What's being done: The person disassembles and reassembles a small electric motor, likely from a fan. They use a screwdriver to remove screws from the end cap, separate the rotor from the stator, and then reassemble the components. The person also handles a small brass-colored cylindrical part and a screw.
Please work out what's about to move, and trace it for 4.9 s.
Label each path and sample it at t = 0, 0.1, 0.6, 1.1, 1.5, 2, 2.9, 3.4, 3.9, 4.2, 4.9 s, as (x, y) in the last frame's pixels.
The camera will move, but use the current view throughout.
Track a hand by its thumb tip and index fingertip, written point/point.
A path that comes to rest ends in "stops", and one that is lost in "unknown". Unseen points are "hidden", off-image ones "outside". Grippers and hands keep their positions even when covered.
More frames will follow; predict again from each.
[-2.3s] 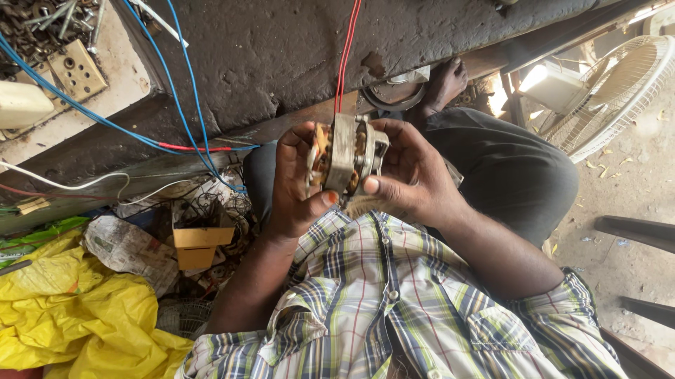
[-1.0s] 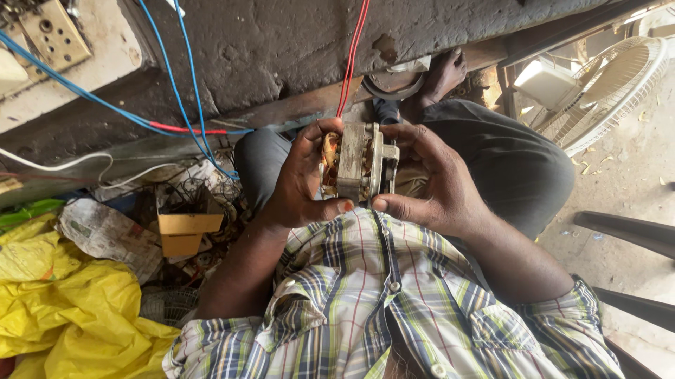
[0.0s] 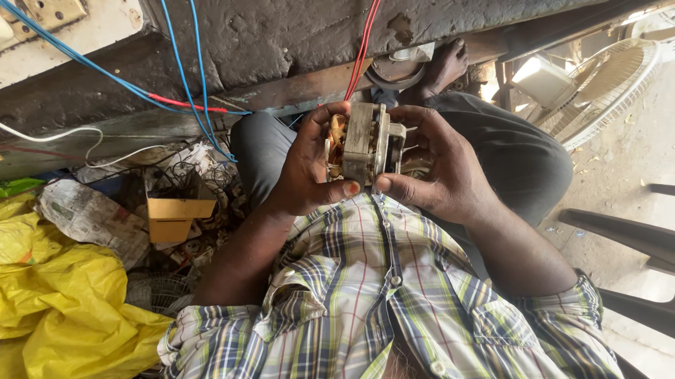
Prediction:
motor stator with copper windings: (362, 145) (361, 145) (360, 148) (314, 64) (305, 55) (313, 58) (358, 39) stops
brass-colored rotor with steel shaft: hidden hidden hidden hidden hidden hidden outside outside outside outside (513, 172)
left hand: (355, 190)/(347, 107) (354, 190)/(346, 107) (354, 199)/(337, 105) (329, 108)/(236, 7) (321, 74)/outside (362, 106)/outside (276, 59)/(263, 9) (271, 49)/outside (279, 47)/outside (289, 50)/outside (453, 194)/(452, 144)
right hand: (380, 187)/(394, 114) (379, 187)/(392, 112) (389, 203)/(387, 113) (371, 86)/(349, 15) (348, 55)/(332, 18) (366, 52)/outside outside outside unknown

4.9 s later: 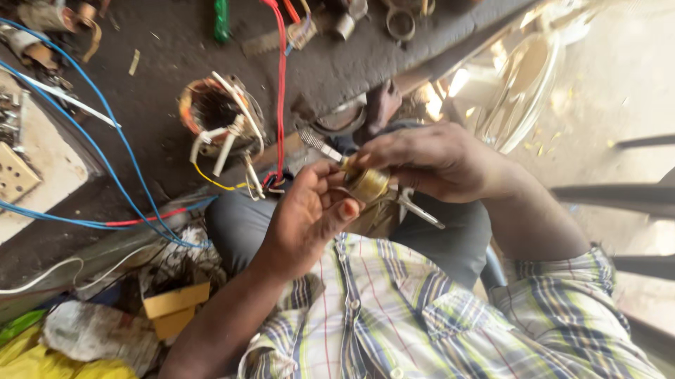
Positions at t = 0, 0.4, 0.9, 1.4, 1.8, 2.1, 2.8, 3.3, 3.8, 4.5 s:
brass-colored rotor with steel shaft: (366, 182) (356, 178) (355, 176) (353, 213) (270, 252) (175, 269) (157, 282) (170, 278) (175, 277) (190, 282)
left hand: (349, 212)/(347, 166) (354, 205)/(344, 165) (355, 205)/(341, 164) (364, 242)/(362, 191) (307, 271)/(293, 214) (221, 280)/(213, 231) (197, 296)/(201, 262) (209, 292)/(202, 251) (210, 291)/(208, 252) (221, 295)/(222, 256)
right hand: (390, 175)/(369, 163) (413, 187)/(408, 151) (382, 192)/(383, 174) (390, 217)/(391, 199) (376, 231)/(370, 170) (172, 197)/(122, 167) outside outside outside outside

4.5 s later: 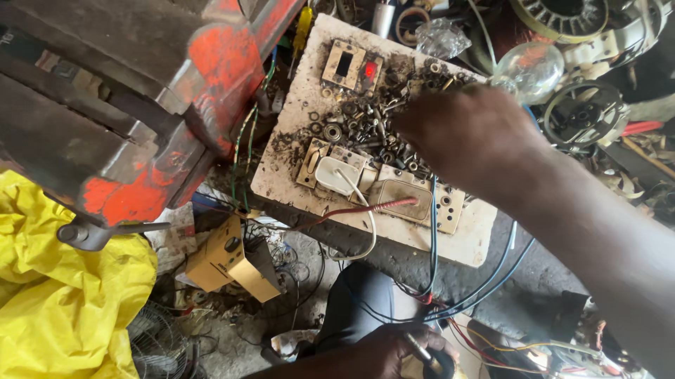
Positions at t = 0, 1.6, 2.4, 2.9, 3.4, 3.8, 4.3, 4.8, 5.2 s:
brass-colored rotor with steel shaft: (440, 368) (424, 311) (476, 324) (473, 325) (466, 321) (476, 343) (479, 349) (478, 336) (445, 332)
small metal washer: hidden hidden (522, 355) (518, 357) (509, 357) (495, 358) hidden hidden hidden
left hand: outside/(445, 359) (422, 343)/(418, 292) (478, 355)/(464, 320) (476, 351)/(467, 302) (472, 347)/(459, 299) (471, 369)/(467, 319) (471, 375)/(473, 325) (478, 363)/(475, 313) (444, 359)/(434, 342)
right hand: (422, 137)/(396, 130) (545, 210)/(542, 210) (515, 362)/(530, 355) (511, 365)/(525, 357) (504, 367)/(515, 361) (491, 368)/(504, 360) (493, 369)/(510, 361) (505, 373)/(531, 349) (531, 377)/(574, 351)

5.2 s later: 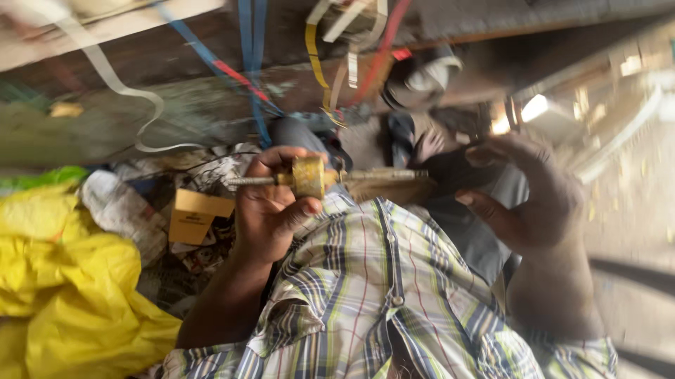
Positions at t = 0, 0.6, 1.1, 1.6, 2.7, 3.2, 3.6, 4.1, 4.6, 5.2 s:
brass-colored rotor with steel shaft: (308, 178) (289, 208) (254, 194) (265, 182) (59, 118) (46, 104) (118, 117) (237, 136) (296, 122) (266, 116)
small metal washer: hidden hidden hidden hidden hidden (178, 14) (257, 43) (374, 91) hidden hidden
left hand: (314, 205)/(301, 193) (292, 238)/(284, 202) (262, 226)/(245, 172) (276, 226)/(257, 157) (82, 143)/(46, 108) (68, 132)/(28, 87) (147, 153)/(89, 101) (225, 156)/(237, 117) (311, 151)/(282, 100) (277, 147)/(250, 99)
right hand: (457, 189)/(495, 134) (442, 213)/(452, 158) (511, 161)/(516, 107) (543, 92)/(530, 29) outside outside (264, 59)/(264, 34) (389, 111)/(398, 41) (389, 132)/(394, 46) (392, 104)/(376, 54)

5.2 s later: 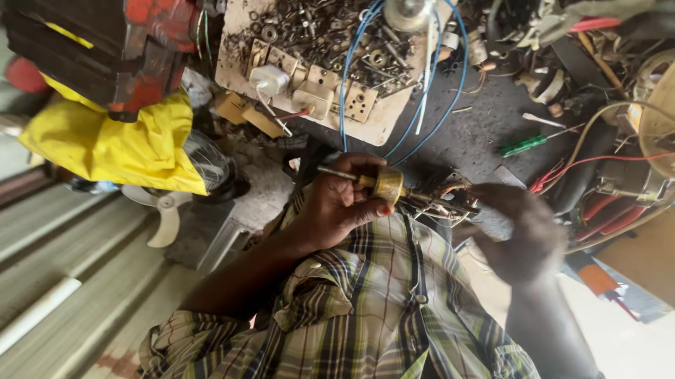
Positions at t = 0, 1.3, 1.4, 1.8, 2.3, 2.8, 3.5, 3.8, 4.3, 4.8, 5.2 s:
brass-colored rotor with steel shaft: (388, 185) (264, 127) (266, 128) (268, 127) (270, 126) (276, 128) (283, 124) (285, 124) (287, 117) (361, 165) (394, 232)
small metal washer: hidden hidden hidden hidden hidden hidden hidden hidden (398, 114) (464, 181) (475, 252)
left hand: (383, 210)/(382, 165) (267, 152)/(260, 114) (272, 152)/(264, 119) (272, 150)/(264, 139) (274, 149)/(270, 125) (281, 151)/(275, 143) (283, 147)/(280, 113) (282, 149)/(279, 113) (291, 141)/(281, 94) (364, 197)/(355, 140) (392, 264)/(391, 211)
right hand: (462, 226)/(479, 198) (341, 28)/(338, 29) (342, 26)/(339, 29) (336, 36)/(333, 33) (337, 39)/(328, 30) (363, 31)/(364, 36) (366, 31)/(365, 24) (364, 39)/(370, 13) (411, 120)/(418, 101) (469, 191)/(481, 181) (477, 258)/(486, 256)

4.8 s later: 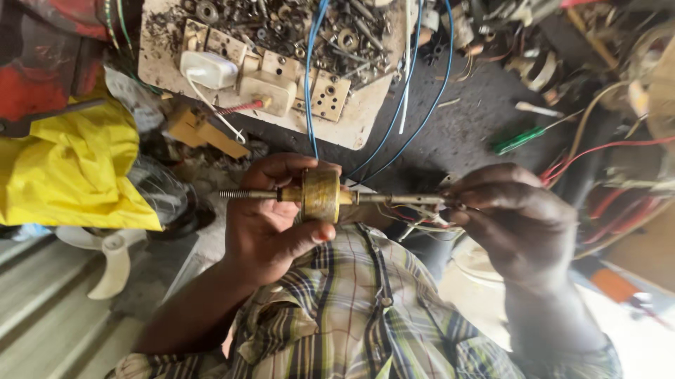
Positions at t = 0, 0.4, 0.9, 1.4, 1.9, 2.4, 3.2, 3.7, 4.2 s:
brass-colored rotor with steel shaft: (321, 196) (370, 266) (388, 272) (380, 266) (387, 265) (391, 266) (418, 270) stops
orange oil bottle with red nozzle: (614, 285) (614, 285) (614, 285) (614, 285) (614, 285) (602, 254) (534, 299) (507, 295) (505, 291)
small metal washer: (448, 201) (467, 271) (421, 278) hidden hidden hidden hidden hidden hidden
left hand: (326, 236)/(311, 165) (370, 302)/(364, 242) (385, 299)/(388, 252) (372, 282)/(374, 243) (357, 274)/(366, 234) (382, 288)/(391, 247) (410, 290)/(417, 259) (413, 291)/(417, 261) (410, 291)/(410, 259)
right hand: (456, 212)/(469, 203) (468, 277)/(479, 277) (417, 283)/(442, 270) (402, 283)/(420, 261) (424, 292)/(454, 269) (584, 253)/(621, 264) (496, 284)/(526, 276) (478, 281)/(494, 270) (481, 284)/(496, 269)

